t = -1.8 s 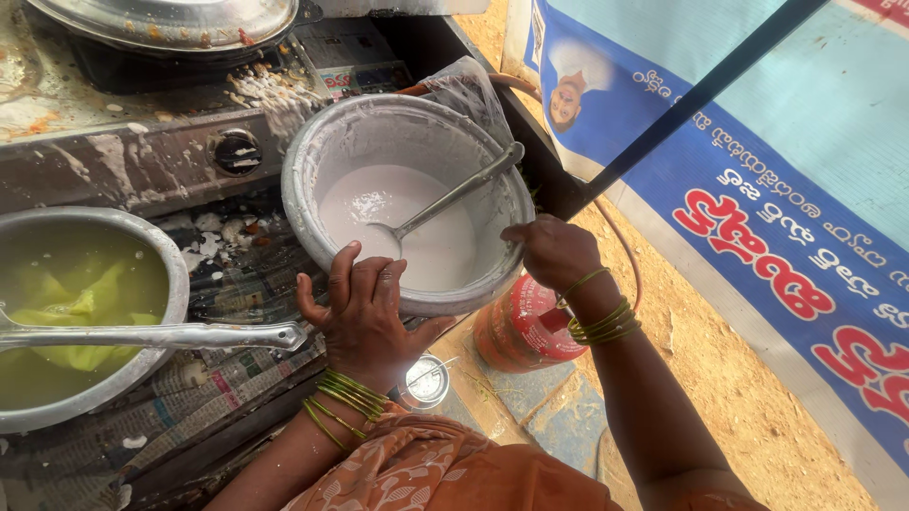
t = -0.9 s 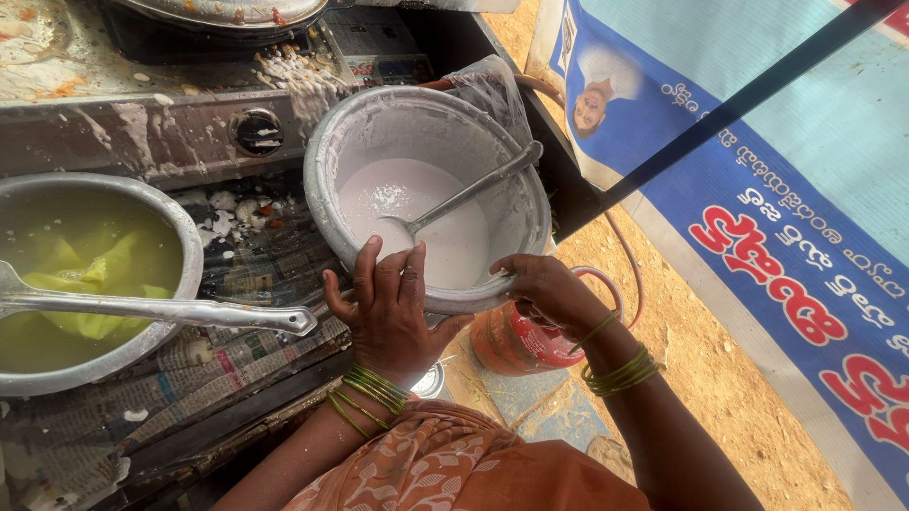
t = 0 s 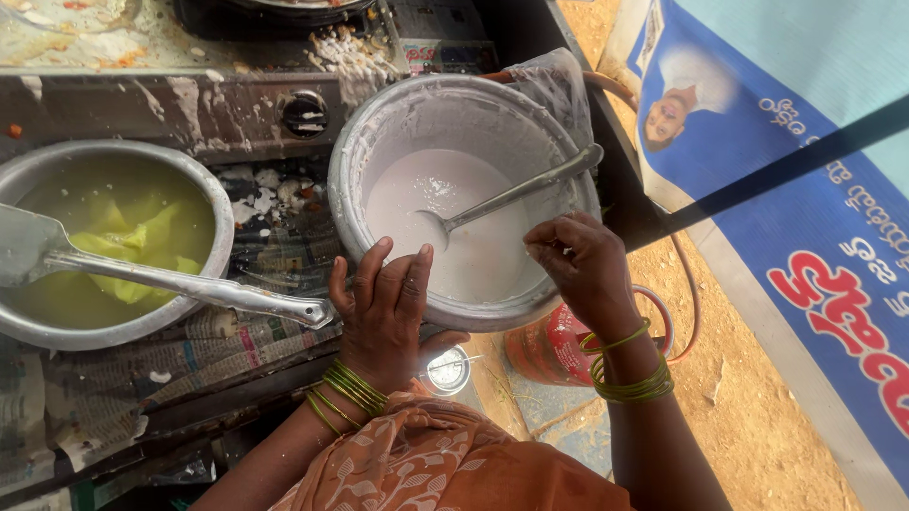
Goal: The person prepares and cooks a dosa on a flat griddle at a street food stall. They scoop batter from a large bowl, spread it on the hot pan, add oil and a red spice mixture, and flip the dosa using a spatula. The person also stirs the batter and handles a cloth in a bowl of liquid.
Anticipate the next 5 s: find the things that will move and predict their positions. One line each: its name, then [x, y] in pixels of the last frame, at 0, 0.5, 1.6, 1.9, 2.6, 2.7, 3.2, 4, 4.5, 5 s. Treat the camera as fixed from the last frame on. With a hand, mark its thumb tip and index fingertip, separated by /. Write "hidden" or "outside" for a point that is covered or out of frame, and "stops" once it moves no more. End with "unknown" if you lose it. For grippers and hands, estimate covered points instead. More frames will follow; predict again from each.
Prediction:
large metal batter bowl: [463, 202] [463, 211] [477, 207] [485, 205] [486, 214] [485, 218] [486, 214] [483, 214] [483, 208] [478, 215]
left hand: [471, 339]/[424, 251] [475, 346]/[436, 300] [437, 340]/[408, 279] [423, 327]/[400, 279] [414, 336]/[380, 260] [414, 338]/[380, 260] [415, 331]/[339, 204] [423, 343]/[379, 245] [434, 343]/[385, 243] [439, 348]/[389, 250]
right hand: [533, 247]/[533, 241] [524, 233]/[524, 224] [419, 158]/[438, 93] [413, 180]/[399, 110] [419, 158]/[401, 140] [413, 140]/[391, 134] [401, 173]/[381, 177] [522, 253]/[505, 251] [529, 256]/[542, 255] [530, 268]/[552, 211]

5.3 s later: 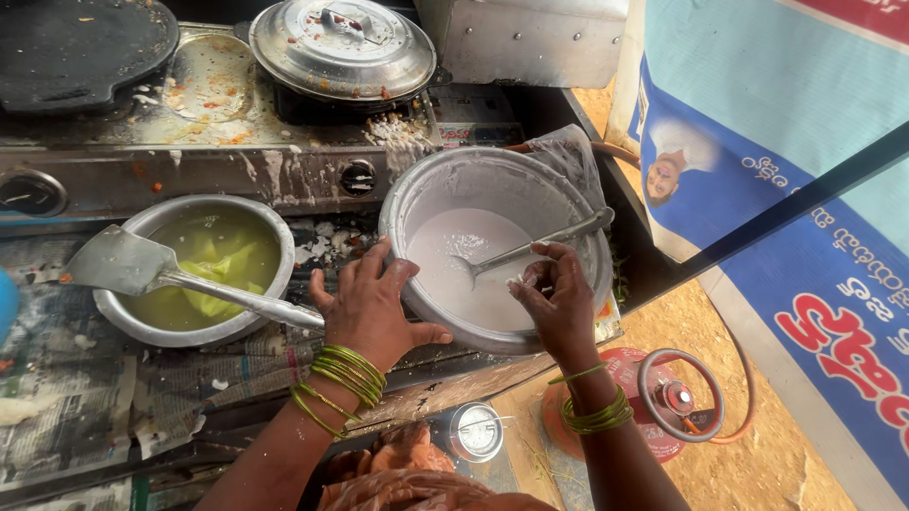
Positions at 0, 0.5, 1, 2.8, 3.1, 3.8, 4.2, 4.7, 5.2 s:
steel spatula: [199, 284] [199, 284] [199, 284] [199, 284] [199, 284] [297, 210] [490, 58] [452, 87] [369, 111]
round steel lid: [342, 45] [342, 45] [342, 45] [58, 50] [85, 52] stops
left hand: [451, 347]/[413, 267] [362, 307]/[319, 229] [82, 350]/[49, 334] unknown
right hand: [515, 286]/[536, 251] [468, 265]/[488, 234] [227, 257]/[251, 257] [76, 11]/[76, 16] [276, 193]/[271, 168] [400, 272]/[373, 239] [544, 72]/[523, 71] [503, 129]/[497, 103] [421, 161]/[422, 134]

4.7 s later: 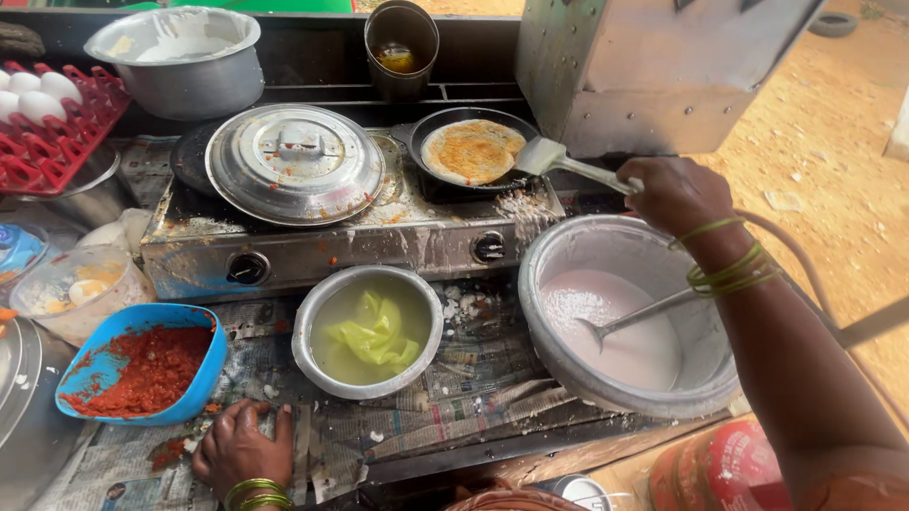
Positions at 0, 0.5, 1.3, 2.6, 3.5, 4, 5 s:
steel spatula: [585, 170] [504, 191] [536, 179] [541, 177] [558, 163] [375, 347] [376, 346]
dosa with red spice: [473, 150] [473, 150] [477, 150] [448, 147] [473, 159] [473, 159] [496, 151]
right hand: [632, 202]/[622, 180] [548, 232]/[546, 208] [550, 218]/[558, 191] [599, 217]/[584, 193] [617, 204]/[605, 188] [452, 352]/[440, 330] [544, 134]/[544, 131]

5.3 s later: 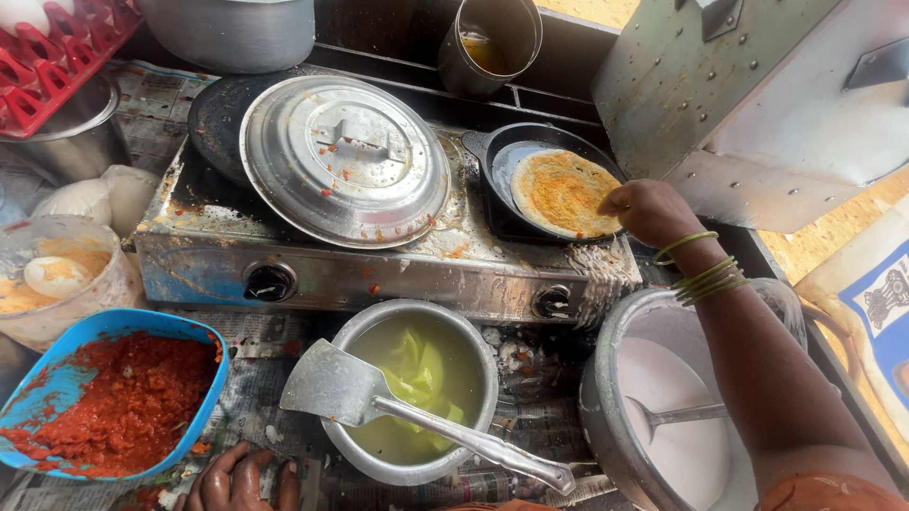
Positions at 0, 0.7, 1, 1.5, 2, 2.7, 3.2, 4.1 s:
steel ladle: [702, 413] [702, 413] [702, 413] [702, 413] [702, 413] [702, 413] [705, 420] [686, 424]
dosa with red spice: [568, 193] [555, 193] [549, 183] [551, 188] [560, 182] stops
left hand: [287, 477]/[264, 456] [293, 469]/[272, 457] [296, 471]/[274, 458] [281, 475]/[256, 461] [299, 461]/[270, 451] [291, 461]/[263, 450] [292, 443]/[262, 432] [251, 434]/[230, 441]
right hand: [622, 209]/[606, 205] [546, 226]/[551, 218] [511, 186]/[524, 181] [607, 221]/[580, 220] [530, 312]/[561, 286] [542, 291]/[543, 301] [727, 411]/[703, 380] [714, 449]/[707, 429]

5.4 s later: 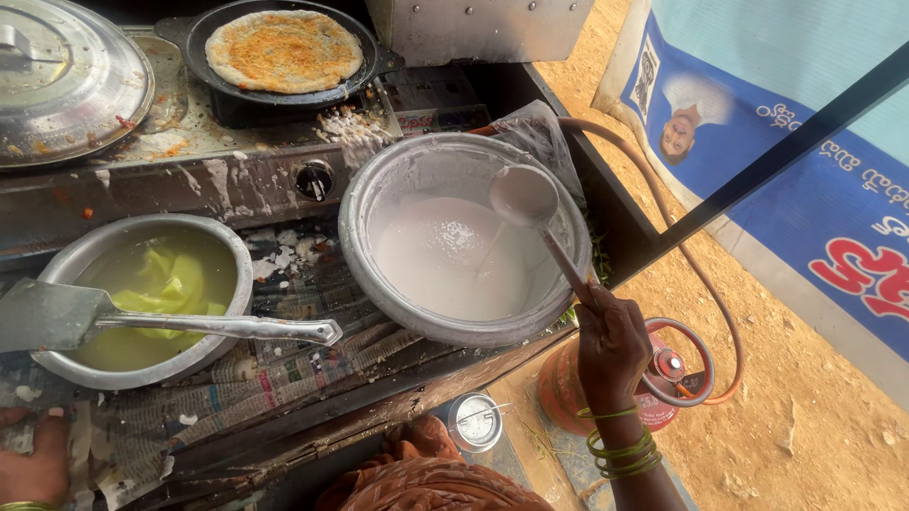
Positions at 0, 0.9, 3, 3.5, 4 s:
steel ladle: [554, 248] [545, 253] [496, 240] [519, 230] [510, 242]
right hand: [580, 306]/[593, 285] [582, 304]/[587, 285] [547, 282]/[551, 264] [565, 280]/[572, 265] [562, 279]/[569, 264]

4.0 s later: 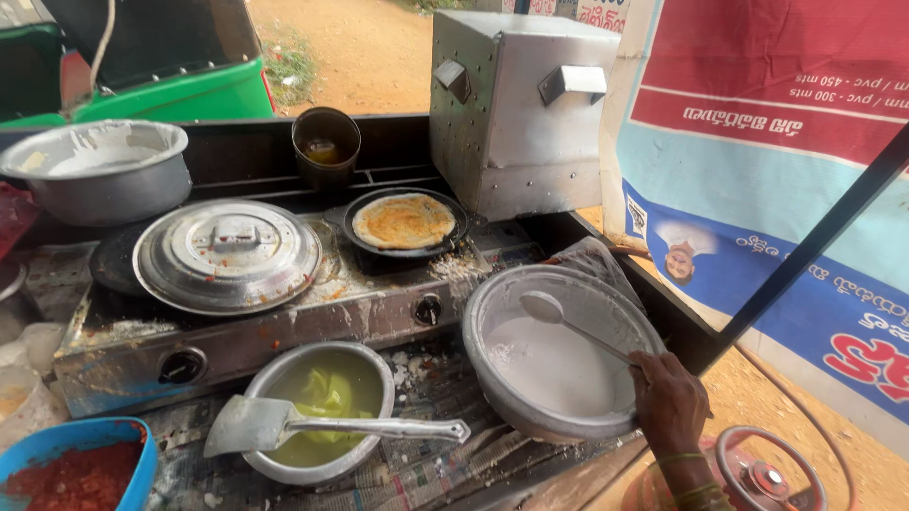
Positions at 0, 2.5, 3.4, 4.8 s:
steel ladle: [587, 334] [576, 331] [552, 347] [547, 338]
right hand: [628, 365]/[631, 353] [611, 357]/[614, 343] [583, 349]/[577, 355] [576, 340]/[569, 341]

